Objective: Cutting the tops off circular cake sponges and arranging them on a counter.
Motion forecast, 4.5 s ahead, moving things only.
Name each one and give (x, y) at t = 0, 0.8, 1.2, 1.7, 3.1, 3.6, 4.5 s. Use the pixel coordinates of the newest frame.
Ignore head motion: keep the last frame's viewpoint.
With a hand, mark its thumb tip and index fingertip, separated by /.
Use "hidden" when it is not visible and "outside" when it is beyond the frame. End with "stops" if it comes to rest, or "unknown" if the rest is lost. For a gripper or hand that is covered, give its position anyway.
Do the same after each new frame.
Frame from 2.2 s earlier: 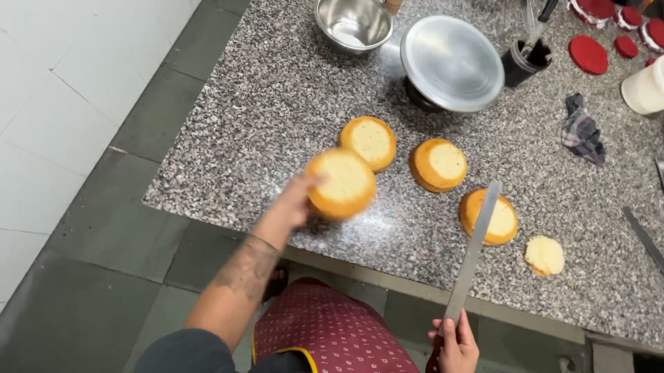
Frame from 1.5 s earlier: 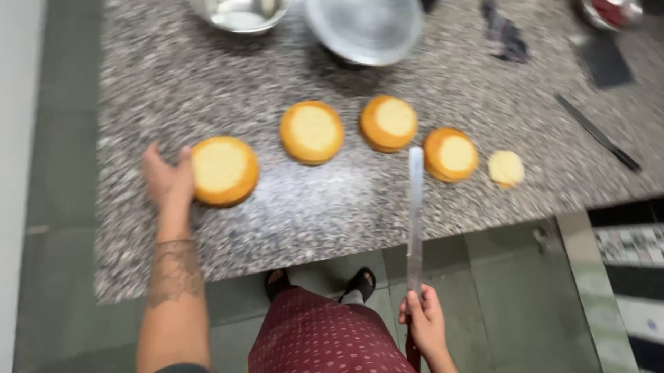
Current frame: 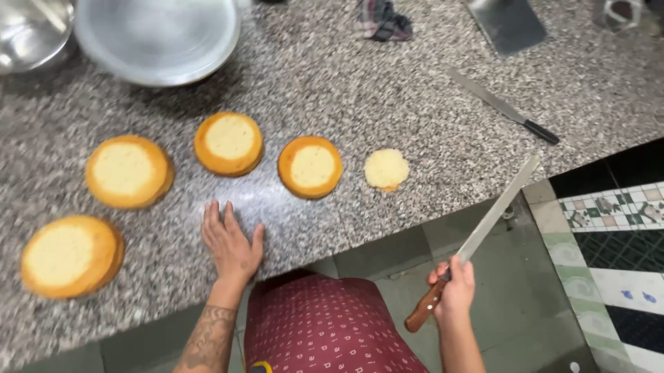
long cake knife with brown wooden handle: (475, 239) (451, 198) (438, 189) (502, 149) (453, 115) (430, 208) (436, 206)
small pale stack of sponge trimmings: (386, 169) (386, 169) (376, 179) (366, 166) (370, 89) stops
left hand: (261, 227)/(226, 204) (404, 186)/(382, 169) (388, 180)/(368, 174) (375, 156)/(362, 152) (342, 261)/(342, 257) (366, 237)/(382, 231) (357, 245)/(375, 238)
right hand: (455, 257)/(450, 263) (482, 217)/(491, 225) (479, 199)/(482, 199) (512, 181)/(503, 184) (469, 130)/(460, 114) (468, 220)/(456, 201) (472, 229)/(462, 213)

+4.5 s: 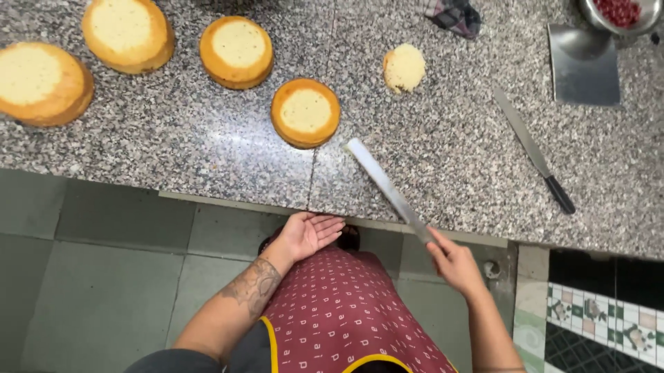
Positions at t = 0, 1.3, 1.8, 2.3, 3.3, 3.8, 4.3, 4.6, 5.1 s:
long cake knife with brown wooden handle: (405, 210) (286, 241) (372, 222) (374, 304) (386, 263) (442, 303) (389, 285) (402, 249) (396, 166)
left hand: (314, 214)/(334, 216) (187, 218)/(195, 215) (275, 241)/(285, 246) (303, 232)/(313, 239) (279, 234)/(291, 240) (357, 223)/(365, 227) (355, 216)/(362, 220) (317, 225)/(320, 222) (278, 216)/(292, 207)
right hand: (428, 247)/(427, 228) (323, 250)/(319, 233) (368, 264)/(376, 249) (378, 338)/(380, 307) (384, 270)/(376, 281) (437, 325)/(430, 340) (402, 311)/(410, 322) (410, 283)/(412, 296) (411, 190)/(417, 176)

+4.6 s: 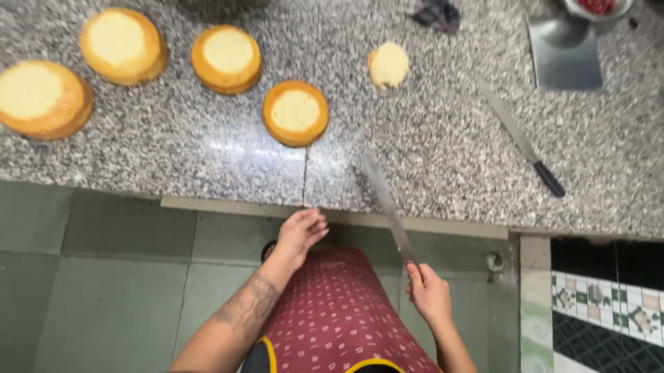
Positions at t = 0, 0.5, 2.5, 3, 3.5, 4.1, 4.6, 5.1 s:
long cake knife with brown wooden handle: (398, 234) (387, 152) hidden hidden hidden hidden hidden hidden
left hand: (315, 215)/(317, 213) (275, 204)/(288, 194) unknown
right hand: (407, 266)/(410, 279) (403, 174)/(408, 161) (85, 261)/(84, 268) outside (0, 137)/(3, 128) (81, 172)/(105, 159) outside outside

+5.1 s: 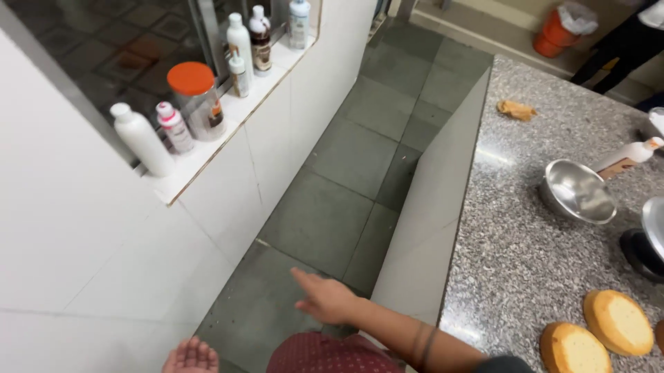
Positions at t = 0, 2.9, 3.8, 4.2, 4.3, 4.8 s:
left hand: (174, 345)/(186, 340) outside outside outside outside outside
right hand: (300, 307)/(296, 268) outside outside outside outside outside

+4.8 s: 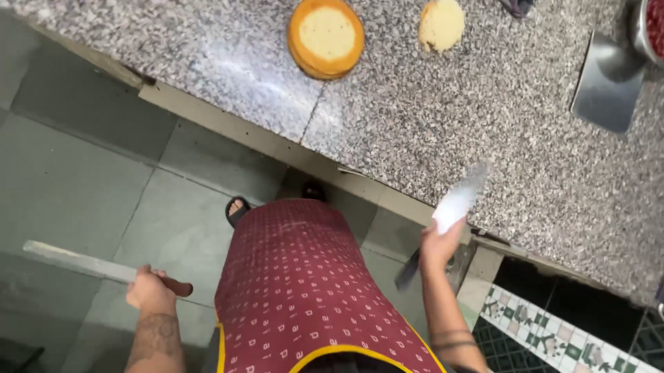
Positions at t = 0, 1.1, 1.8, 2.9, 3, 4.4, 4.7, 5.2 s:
long cake knife with brown wooden handle: (109, 270) (364, 176) (361, 168) (348, 168) (354, 165) (357, 176) (317, 159) (223, 130)
palette knife with black handle: (441, 228) (405, 220) (449, 186) (470, 138) (462, 132) (461, 161) (410, 184) (359, 216)
left hand: (147, 269)/(144, 274) (332, 212)/(332, 208) (336, 199)/(334, 198) (320, 202)/(318, 199) (317, 210)/(317, 198) (323, 215)/(313, 198) (298, 225)/(284, 212) (240, 219)/(228, 210)
right hand: (414, 220)/(418, 216) (384, 224)/(382, 205) (427, 184)/(424, 174) (453, 140)/(452, 129) (451, 135)/(447, 125) (451, 165)/(448, 150) (402, 190)/(392, 176) (362, 207)/(355, 203)

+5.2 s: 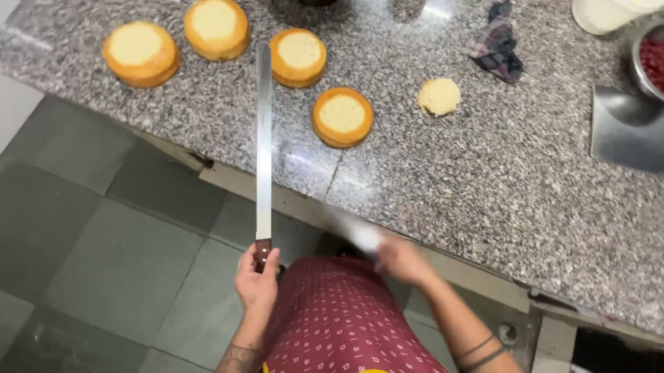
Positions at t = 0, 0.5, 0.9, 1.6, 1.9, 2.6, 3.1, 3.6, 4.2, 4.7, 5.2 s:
round golden sponge cake: (141, 54) (141, 54) (141, 54) (141, 54) (141, 54) (141, 54) (141, 54) (141, 54) (89, 37) (74, 50) (46, 30)
long cake knife with brown wooden handle: (264, 176) (319, 164) (377, 186) (285, 151) (215, 170) (349, 146) (249, 137) (217, 40) (155, 23) (91, 103) (124, 141)
palette knife with black handle: (382, 249) (459, 290) (464, 356) (395, 256) (422, 230) (476, 180) (476, 180) hidden hidden hidden hidden
left hand: (275, 251)/(265, 244) (303, 243)/(295, 233) (345, 236)/(336, 225) (328, 216)/(327, 209) (284, 235)/(284, 235) (308, 244)/(298, 233) (141, 296)/(142, 293) (91, 231)/(95, 227) outside (66, 29)/(81, 21) (62, 11)/outside
right hand: (388, 245)/(381, 242) (453, 293)/(444, 300) (456, 356)/(446, 364) (398, 263)/(401, 275) (426, 242)/(423, 243) (313, 217)/(310, 202) (242, 188)/(242, 185) (190, 80)/(187, 80) (122, 60)/(121, 61) (22, 132)/(52, 130) (66, 170)/(81, 169)

